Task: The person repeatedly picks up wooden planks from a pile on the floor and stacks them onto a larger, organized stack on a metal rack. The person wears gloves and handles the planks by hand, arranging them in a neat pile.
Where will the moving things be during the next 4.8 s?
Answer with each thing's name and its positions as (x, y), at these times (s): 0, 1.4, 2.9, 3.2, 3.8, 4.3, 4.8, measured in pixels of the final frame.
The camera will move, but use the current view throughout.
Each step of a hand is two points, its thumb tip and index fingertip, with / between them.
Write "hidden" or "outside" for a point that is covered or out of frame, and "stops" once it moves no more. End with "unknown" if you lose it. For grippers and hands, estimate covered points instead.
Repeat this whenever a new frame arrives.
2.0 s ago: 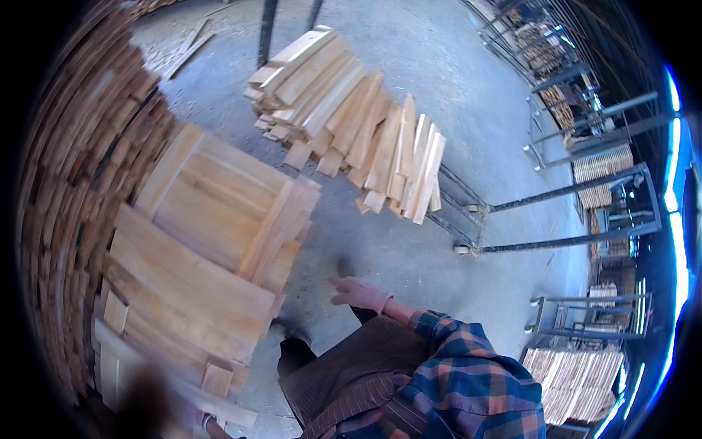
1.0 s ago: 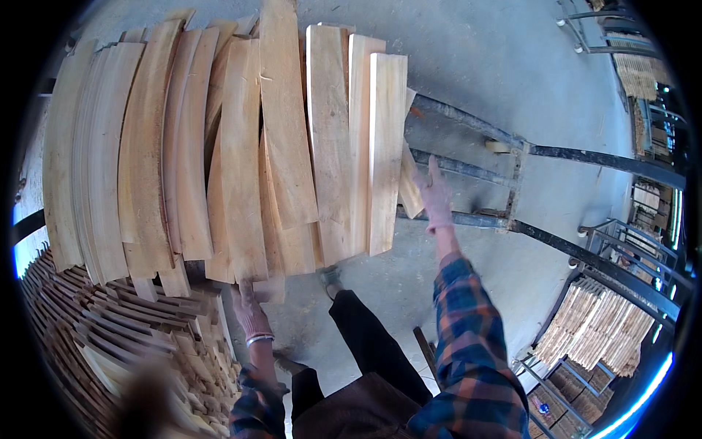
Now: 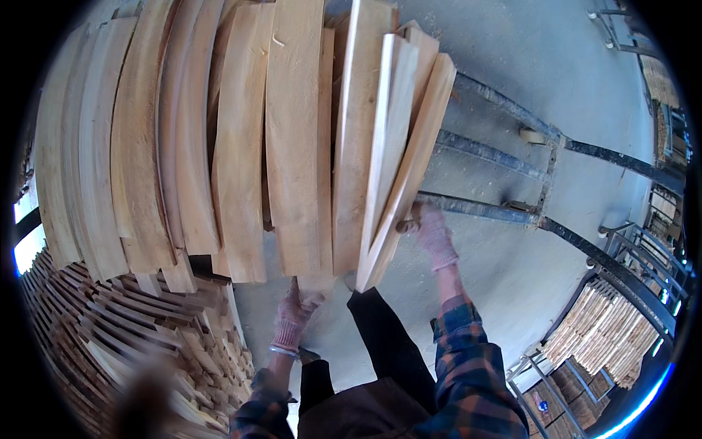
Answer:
bundle of pale wooden planks: (362, 159) (345, 243) (322, 314) (245, 433) hidden outside outside
left hand: (309, 294)/(284, 275) (302, 362)/(304, 333) (344, 356)/(286, 300) outside/(242, 412) outside outside outside
right hand: (398, 218)/(407, 207) (409, 284)/(396, 248) (394, 313)/(381, 301) (347, 429)/(325, 383) outside outside (144, 432)/(156, 415)

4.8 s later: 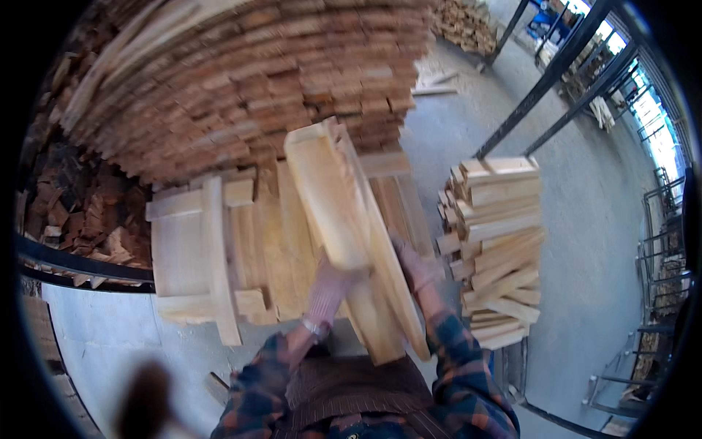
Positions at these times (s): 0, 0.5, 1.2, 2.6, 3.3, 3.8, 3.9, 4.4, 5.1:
bundle of pale wooden planks: (353, 241) (368, 242) (358, 245) (385, 234) (363, 239) (346, 240) stops
pale wooden plank: hidden hidden hidden hidden (410, 221) (409, 207) (410, 208) (443, 253) (417, 327)
pale pinkish wooden plank: hidden hidden hidden hidden hidden hidden hidden (439, 249) (423, 327)
left hand: (369, 267)/(351, 251) (357, 257)/(326, 241) (349, 251)/(344, 246) (390, 249)/(382, 226) (323, 266)/(301, 243) (325, 265)/(301, 243) (324, 263)/(300, 242) (332, 262)/(312, 242) (275, 260)/(257, 240)
right hand: (389, 229)/(373, 240) (414, 234)/(432, 221) (399, 240)/(413, 226) (432, 229)/(429, 213) (413, 228)/(418, 207) (409, 210)/(416, 195) (407, 212)/(421, 189) (427, 254)/(456, 232) (410, 333)/(425, 319)

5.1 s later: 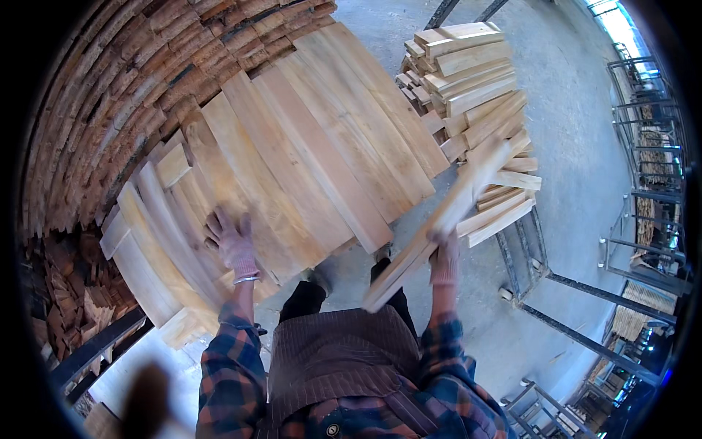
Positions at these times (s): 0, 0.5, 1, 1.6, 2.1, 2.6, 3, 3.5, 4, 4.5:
pale wooden plank: (439, 225) (382, 232) (341, 156) (275, 97) (257, 95) stops
pale pinkish wooden plank: (443, 222) (389, 238) (353, 146) (274, 92) (278, 161) (154, 305) (177, 281) stops
yellowish wooden plank: (159, 261) (159, 261) (159, 261) (159, 261) (159, 261) (174, 274) (197, 243) (327, 213) (328, 200) (269, 236)
left hand: (245, 216)/(216, 206) (245, 214)/(218, 203) (227, 238)/(204, 231) (235, 243)/(213, 239) (235, 240)/(217, 234) (168, 310)/(166, 299) (180, 291)/(159, 292) (176, 287)/(160, 289) (176, 296)/(164, 293) (178, 296)/(166, 292)
right hand: (432, 235)/(441, 212) (400, 228)/(400, 222) (373, 172)/(345, 115) (276, 95)/(244, 91) (292, 189)/(264, 143) (174, 277)/(164, 233) (227, 249)/(194, 204) (356, 202)/(321, 202) (340, 200)/(315, 203) (189, 305)/(165, 265)

